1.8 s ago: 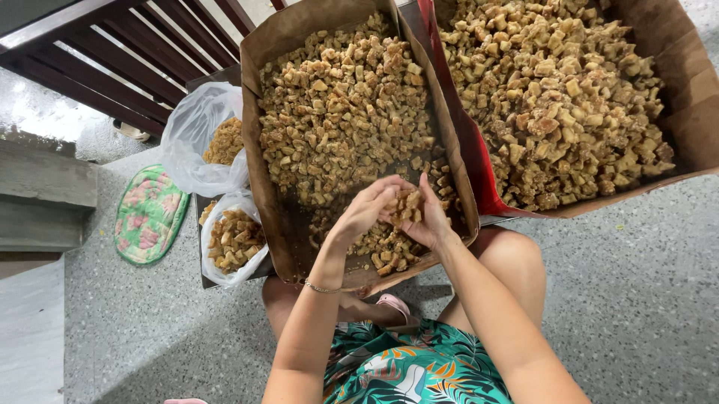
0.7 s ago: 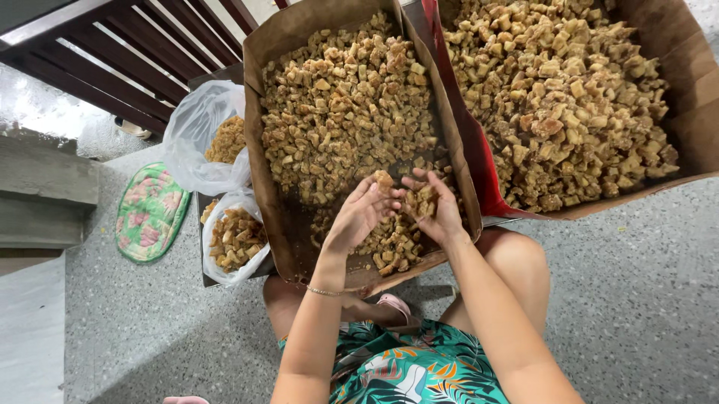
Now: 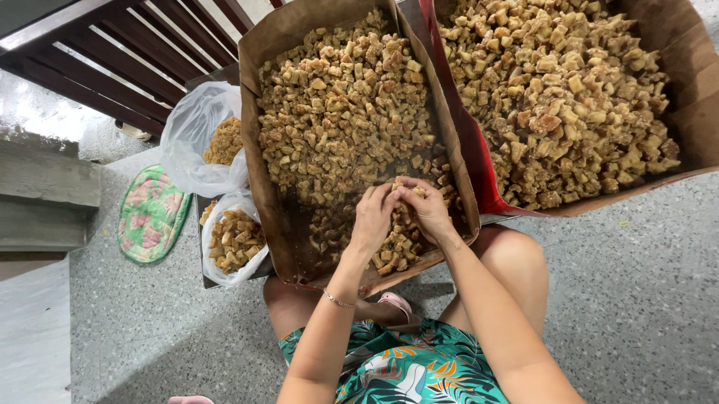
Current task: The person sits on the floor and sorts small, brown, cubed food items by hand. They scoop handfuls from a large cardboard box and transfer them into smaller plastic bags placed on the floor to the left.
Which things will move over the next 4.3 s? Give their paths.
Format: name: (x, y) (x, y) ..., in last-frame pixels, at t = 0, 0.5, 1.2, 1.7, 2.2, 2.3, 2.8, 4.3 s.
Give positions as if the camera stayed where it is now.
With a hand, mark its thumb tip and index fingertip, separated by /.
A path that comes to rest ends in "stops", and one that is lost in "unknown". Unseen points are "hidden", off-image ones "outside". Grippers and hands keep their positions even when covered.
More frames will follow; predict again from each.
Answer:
handful of brown food cubes: (411, 200) (410, 199) (428, 188) (417, 195) (418, 194) (418, 194) (431, 187) (411, 200)
left hand: (395, 191)/(395, 188) (392, 187)/(398, 179) (381, 209)/(376, 192) (398, 195)/(388, 165) (395, 198)/(397, 187) (390, 194)/(392, 186) (351, 188)/(355, 180) (392, 174)/(397, 162)
right hand: (404, 189)/(398, 180) (422, 176)/(402, 172) (449, 166)/(428, 158) (438, 169)/(412, 165) (436, 169)/(410, 167) (436, 169)/(410, 168) (447, 166)/(429, 163) (433, 170)/(401, 173)

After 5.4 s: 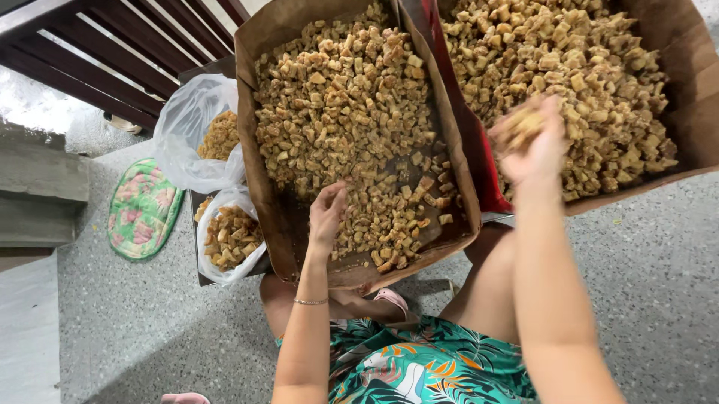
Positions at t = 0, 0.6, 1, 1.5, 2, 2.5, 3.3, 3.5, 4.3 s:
handful of brown food cubes: hidden hidden hidden (400, 197) (408, 202) (408, 202) (523, 135) (617, 95) hidden
left hand: (344, 191)/(346, 184) (353, 189)/(342, 168) (357, 201)/(363, 180) (399, 210)/(407, 180) (401, 190)/(396, 164) (387, 172)/(394, 160) (372, 189)/(376, 179) (400, 183)/(402, 171) (379, 176)/(391, 165)
right hand: (557, 100)/(532, 111) (450, 152)/(448, 144) (415, 192)/(413, 187) (423, 177)/(400, 185) (431, 174)/(394, 176) (429, 172)/(395, 178) (549, 117)/(539, 122) (654, 69)/(647, 64) (435, 176)/(437, 157)

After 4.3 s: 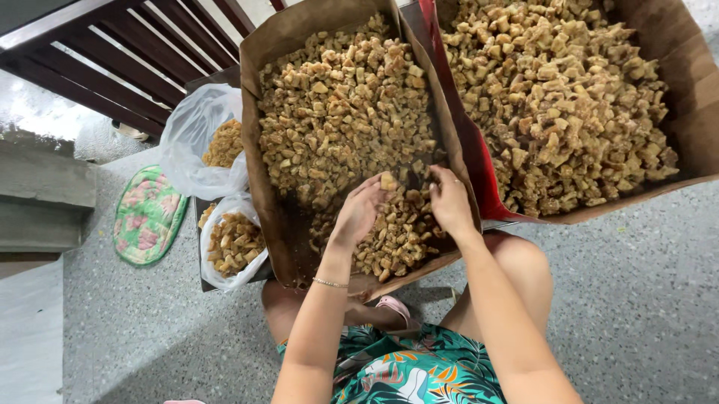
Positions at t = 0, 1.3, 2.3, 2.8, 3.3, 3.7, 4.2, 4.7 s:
handful of brown food cubes: hidden (417, 187) (437, 184) (442, 183) (415, 193) (418, 205) (422, 198) (422, 195)
left hand: (377, 184)/(388, 173) (373, 191)/(377, 191) (399, 208)/(408, 196) (419, 237)/(424, 216) (377, 198)/(380, 185) (400, 211)/(419, 179) (362, 200)/(368, 176) (369, 231)/(373, 218)
right hand: (432, 185)/(435, 166) (441, 173)/(415, 178) (448, 165)/(432, 160) (462, 162)/(441, 160) (446, 172)/(417, 170) (439, 173)/(404, 175) (430, 177)/(415, 167) (433, 175)/(424, 166)

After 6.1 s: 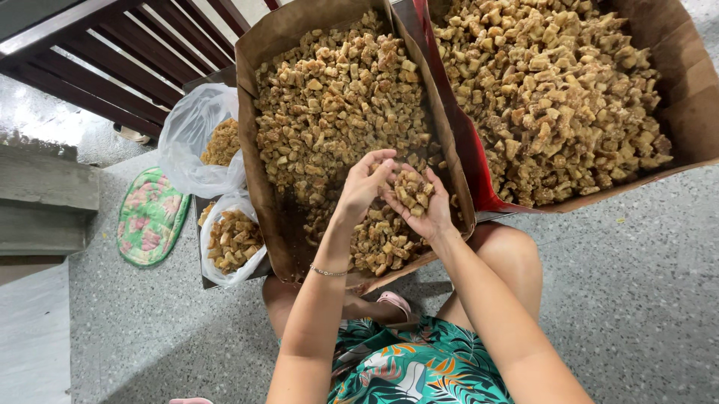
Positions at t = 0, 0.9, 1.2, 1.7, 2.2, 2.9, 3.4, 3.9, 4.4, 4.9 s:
handful of brown food cubes: (412, 192) (414, 194) (414, 189) (425, 188) (543, 124) hidden hidden hidden hidden hidden
left hand: (391, 162)/(397, 154) (405, 172)/(409, 166) (398, 167)/(401, 160) (377, 190)/(375, 179) (373, 217)/(367, 196) (381, 212)/(377, 202) (375, 207)/(385, 178) (326, 190)/(330, 167) (349, 224)/(343, 205) (360, 187)/(369, 182)
right hand: (429, 169)/(401, 165) (430, 169)/(406, 170) (432, 170)/(408, 165) (447, 162)/(425, 162) (578, 87)/(566, 78) (416, 182)/(412, 181) (417, 174)/(392, 182) (424, 173)/(405, 180) (430, 175)/(408, 182) (427, 175)/(393, 178)

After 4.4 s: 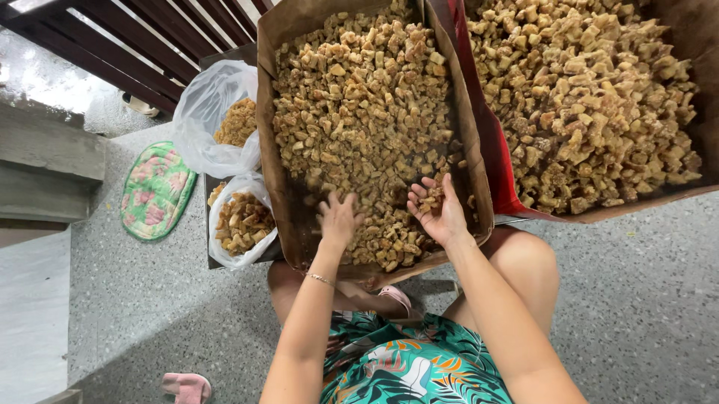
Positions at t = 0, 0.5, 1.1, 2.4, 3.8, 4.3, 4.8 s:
handful of brown food cubes: (431, 199) (421, 200) (422, 203) (457, 191) (450, 191) (447, 189) (438, 200)
left hand: (361, 219)/(357, 200) (378, 184)/(387, 179) (425, 183)/(433, 176) (401, 193)/(409, 185) (402, 209)/(409, 190) (383, 185)/(390, 186) (437, 183)/(449, 181)
right hand: (449, 176)/(426, 182) (447, 176)/(412, 177) (449, 173)/(415, 179) (477, 171)/(457, 155) (473, 169)/(456, 167) (472, 170)/(451, 162) (457, 168)/(428, 172)

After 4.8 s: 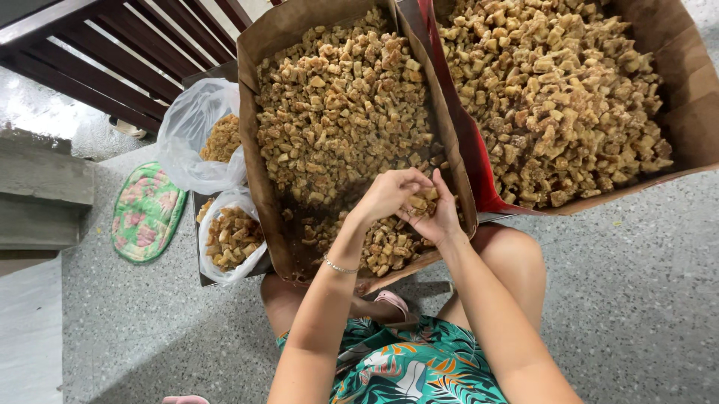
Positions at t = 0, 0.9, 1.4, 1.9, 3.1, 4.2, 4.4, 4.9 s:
handful of brown food cubes: (422, 202) (572, 98) hidden hidden hidden hidden hidden hidden
handful of brown food cubes: hidden hidden hidden (412, 209) (439, 190) (420, 195) (421, 196) (404, 199)
left hand: (419, 186)/(431, 183) (400, 203)/(395, 175) (406, 208)/(403, 185) (402, 221)/(415, 188) (422, 193)/(431, 187) (364, 239)/(360, 221) (351, 228)/(350, 216) (362, 192)/(372, 187)
right hand: (439, 170)/(411, 176) (613, 52)/(605, 49) (453, 154)/(454, 145) (431, 179)/(403, 180) (465, 168)/(440, 161) (444, 172)/(419, 176) (444, 173)/(416, 176) (434, 173)/(398, 176)

